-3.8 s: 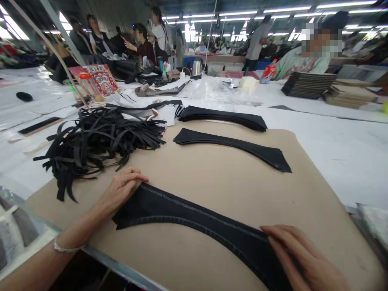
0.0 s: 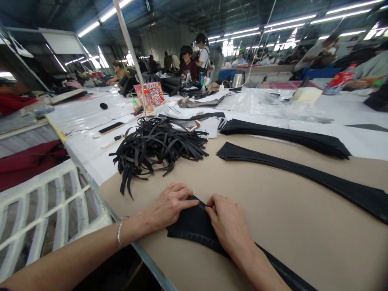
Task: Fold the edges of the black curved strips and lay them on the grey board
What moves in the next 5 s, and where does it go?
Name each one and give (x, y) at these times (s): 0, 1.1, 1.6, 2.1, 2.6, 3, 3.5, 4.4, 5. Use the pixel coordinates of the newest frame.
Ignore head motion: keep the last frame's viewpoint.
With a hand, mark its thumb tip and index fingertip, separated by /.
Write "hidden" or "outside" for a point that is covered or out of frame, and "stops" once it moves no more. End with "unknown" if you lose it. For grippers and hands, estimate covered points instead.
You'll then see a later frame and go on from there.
black curved fabric strip: (259, 257) (262, 259) (261, 257) (262, 258) (260, 257) (275, 269) (271, 265) stops
left hand: (185, 202)/(198, 203) (197, 199)/(200, 203) (198, 201)/(200, 204) (197, 202)/(196, 206) (186, 196)/(195, 197) (196, 214)/(211, 210) (199, 216)/(215, 219) (222, 234)/(241, 233) (230, 242)/(251, 241)
right hand: (211, 206)/(208, 209) (210, 210)/(205, 211) (212, 212)/(206, 214) (215, 218)/(206, 215) (213, 219)/(206, 215) (221, 221)/(214, 219) (241, 240)/(234, 235) (252, 252)/(245, 240) (281, 273)/(274, 265)

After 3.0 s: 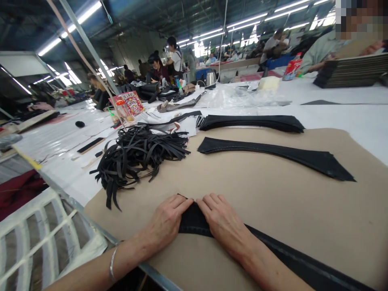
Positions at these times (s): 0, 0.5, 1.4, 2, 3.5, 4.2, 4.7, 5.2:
black curved fabric strip: (251, 237) (248, 235) (251, 236) (250, 237) (272, 248) (268, 250) (272, 250) (274, 250)
left hand: (181, 208)/(195, 202) (184, 210)/(199, 209) (205, 220)/(221, 215) (213, 225)/(231, 220) (239, 238)/(266, 234) (272, 255)/(297, 249) (277, 255)/(304, 252) (287, 260)/(309, 258)
right hand: (205, 210)/(198, 209) (224, 222)/(217, 218) (234, 229)/(226, 221) (257, 239)/(250, 234) (303, 262)/(293, 255) (306, 262)/(299, 257) (364, 288)/(345, 277) outside/(373, 289)

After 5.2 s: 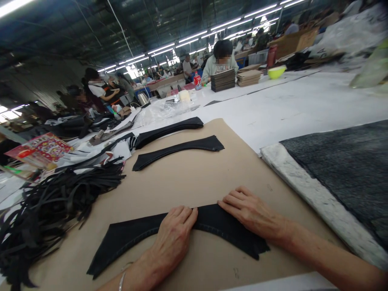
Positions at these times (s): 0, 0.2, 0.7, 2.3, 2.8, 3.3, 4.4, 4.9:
black curved fabric strip: (176, 220) (175, 220) (175, 220) (171, 217) (175, 218) (167, 205) (163, 149) (179, 147)
left hand: (186, 221)/(199, 211) (189, 219)/(205, 206) (197, 218)/(217, 204) (98, 235)/(110, 224) (117, 227)/(107, 234) (115, 206)/(117, 211) unknown
right hand: (227, 208)/(221, 208) (231, 208)/(224, 207) (260, 207)/(235, 203) unknown

